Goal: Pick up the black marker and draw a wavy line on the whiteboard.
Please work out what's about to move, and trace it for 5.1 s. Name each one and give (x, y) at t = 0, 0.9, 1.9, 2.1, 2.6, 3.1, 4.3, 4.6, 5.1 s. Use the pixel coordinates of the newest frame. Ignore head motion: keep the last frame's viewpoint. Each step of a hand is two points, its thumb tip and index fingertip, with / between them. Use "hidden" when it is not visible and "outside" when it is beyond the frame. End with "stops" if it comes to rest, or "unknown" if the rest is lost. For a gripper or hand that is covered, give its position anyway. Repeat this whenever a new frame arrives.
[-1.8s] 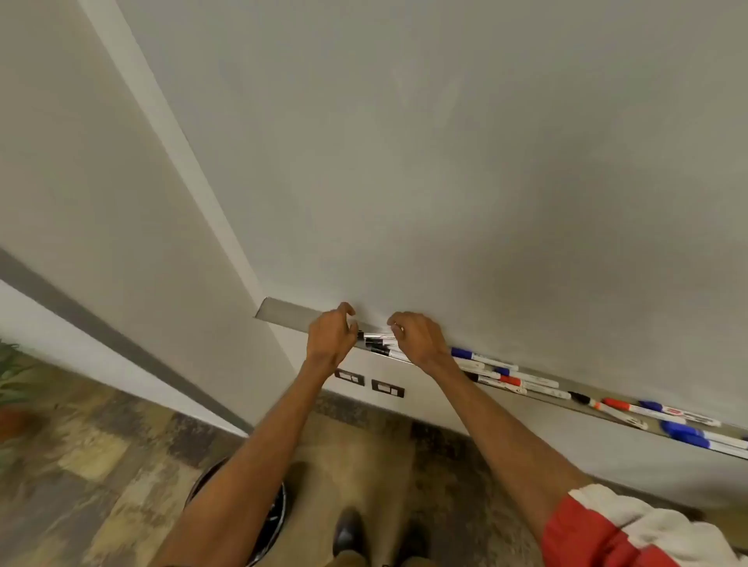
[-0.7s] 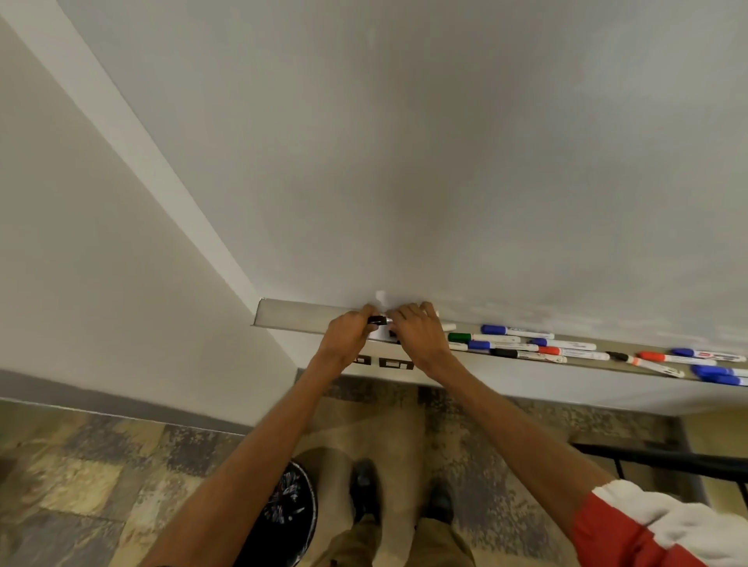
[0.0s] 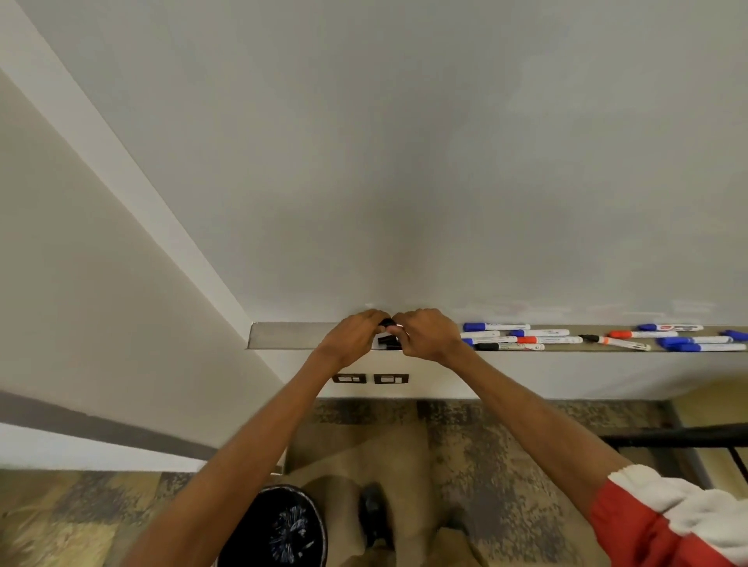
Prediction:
black marker with red-printed white barrel: (400, 326) (574, 167) hidden hidden hidden hidden outside outside outside
black marker cap with clip: (387, 323) (484, 190) hidden hidden hidden hidden hidden hidden hidden
left hand: (378, 328)/(386, 318) (493, 175)/(485, 184) unknown
right hand: (389, 326)/(398, 323) (563, 151)/(571, 134) unknown

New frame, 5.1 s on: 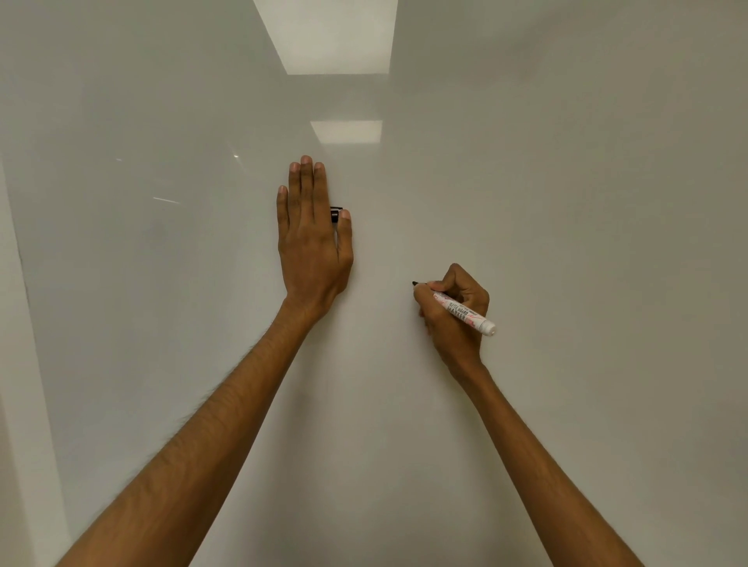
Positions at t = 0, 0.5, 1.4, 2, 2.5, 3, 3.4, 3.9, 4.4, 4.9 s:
black marker with red-printed white barrel: (458, 310) (463, 204) (457, 270) (468, 288) (475, 261) (482, 200) (477, 239) (479, 288) (482, 255) (429, 345)
black marker cap with clip: (335, 214) (334, 208) (335, 213) (335, 214) (335, 215) (335, 215) (336, 214) (334, 213) (337, 241) (341, 356)
left hand: (337, 209)/(309, 165) (330, 207)/(309, 165) (333, 207)/(310, 165) (338, 207)/(310, 167) (338, 208)/(310, 168) (327, 226)/(310, 167) (328, 224)/(311, 167) (327, 221)/(311, 173) (334, 249)/(332, 230) (350, 364)/(350, 342)
right hand: (421, 290)/(445, 304) (432, 182)/(442, 190) (431, 254)/(441, 260) (434, 274)/(447, 281) (438, 249)/(450, 256) (450, 183)/(457, 187) (445, 225)/(459, 232) (448, 271)/(462, 282) (440, 242)/(438, 232) (391, 336)/(383, 338)

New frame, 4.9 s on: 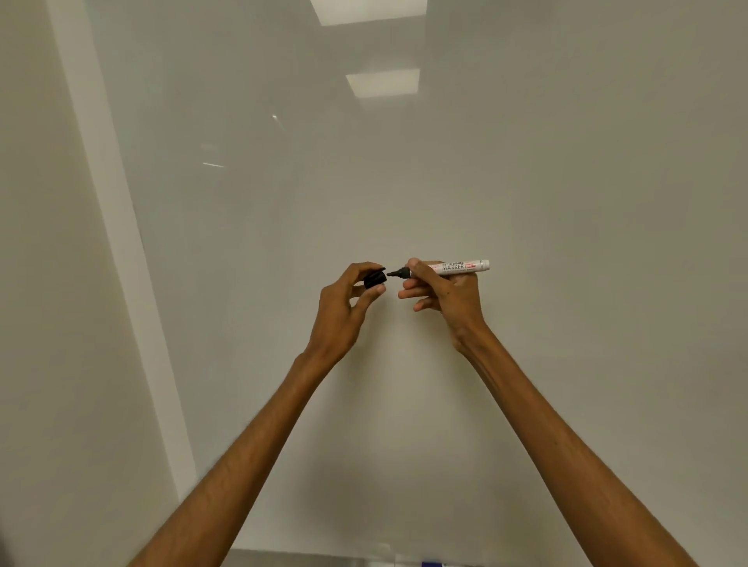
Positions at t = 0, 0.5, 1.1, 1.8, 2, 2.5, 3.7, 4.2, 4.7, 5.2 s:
black marker with red-printed white barrel: (444, 269) (408, 320) (362, 405) (279, 516) outside outside hidden hidden hidden outside
black marker with plain white barrel: hidden outside outside outside outside outside outside outside outside (357, 555)
black marker cap with clip: (374, 278) (358, 341) (310, 440) outside outside outside hidden hidden hidden hidden
black marker cap: hidden outside outside outside outside outside outside outside outside (346, 554)
left hand: (381, 284)/(381, 268) (359, 345)/(364, 333) (308, 443)/(315, 435) outside outside outside outside outside outside outside/(338, 556)
right hand: (413, 261)/(407, 264) (373, 327)/(372, 334) (318, 429)/(321, 430) (209, 552)/(212, 560) outside outside outside (360, 559)/(353, 546) outside/(360, 563) (358, 562)/(353, 551)

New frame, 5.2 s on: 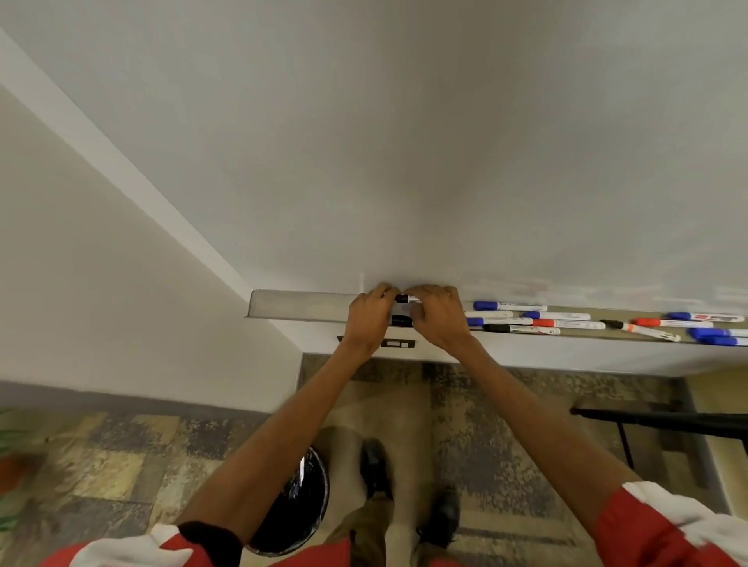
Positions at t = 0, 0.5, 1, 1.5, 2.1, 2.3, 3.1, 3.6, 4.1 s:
black marker with plain white barrel: (413, 298) (439, 308) (480, 327) (571, 270) outside hidden hidden hidden hidden
black marker cap: (401, 298) (424, 306) (463, 324) (499, 265) outside hidden hidden hidden hidden
left hand: (385, 317)/(393, 300) (405, 313)/(415, 297) (442, 333)/(456, 322) (494, 270)/(498, 255) outside unknown
right hand: (416, 306)/(408, 295) (428, 309)/(428, 300) (468, 332)/(477, 316) (557, 264)/(551, 262) outside unknown

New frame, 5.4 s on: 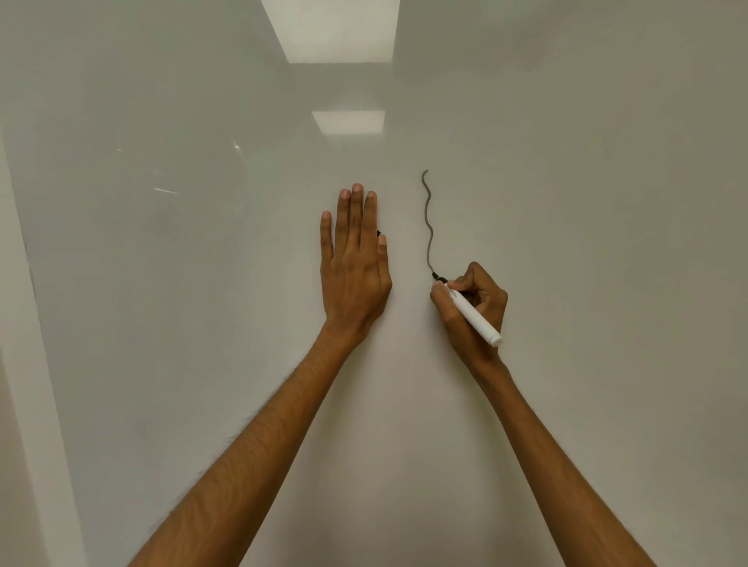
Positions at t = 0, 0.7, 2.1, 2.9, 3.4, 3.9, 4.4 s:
black marker with plain white barrel: (470, 312) (476, 205) (482, 269) (498, 282) (500, 195) (496, 206) (501, 233)
right hand: (437, 285)/(455, 298) (444, 179)/(463, 190) (449, 248)/(465, 261) (454, 270)/(481, 279) (462, 177)/(475, 182) (454, 189)/(469, 198) (462, 215)/(477, 227)

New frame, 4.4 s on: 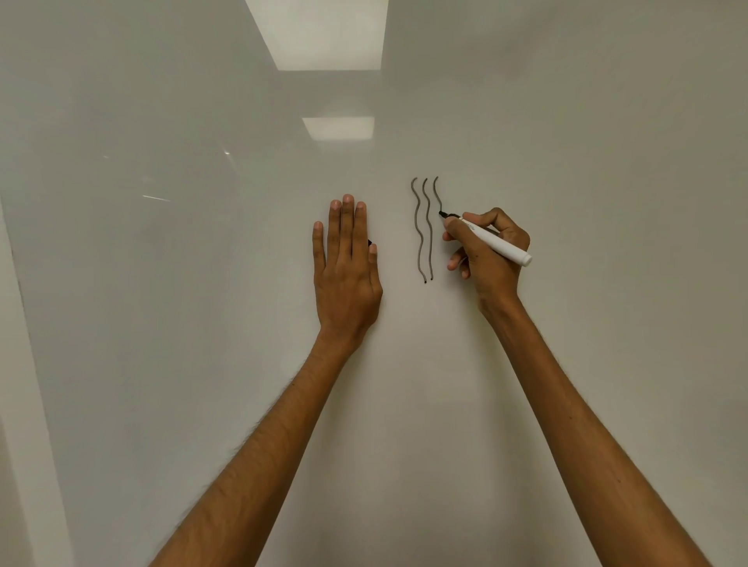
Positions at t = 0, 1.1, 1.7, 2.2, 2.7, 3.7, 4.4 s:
black marker with plain white barrel: (489, 238) (501, 298) (501, 305) (451, 388) (407, 471) outside outside
black marker cap: (370, 243) (371, 243) (374, 322) (374, 398) (354, 490) outside outside
left hand: (363, 244)/(350, 205) (368, 244)/(353, 212) (381, 332)/(382, 317) (384, 409)/(381, 389) (362, 495)/(364, 499) outside outside
right hand: (451, 221)/(466, 232) (458, 284)/(474, 294) (462, 295)/(464, 291) (411, 388)/(408, 389) (372, 472)/(372, 480) outside outside

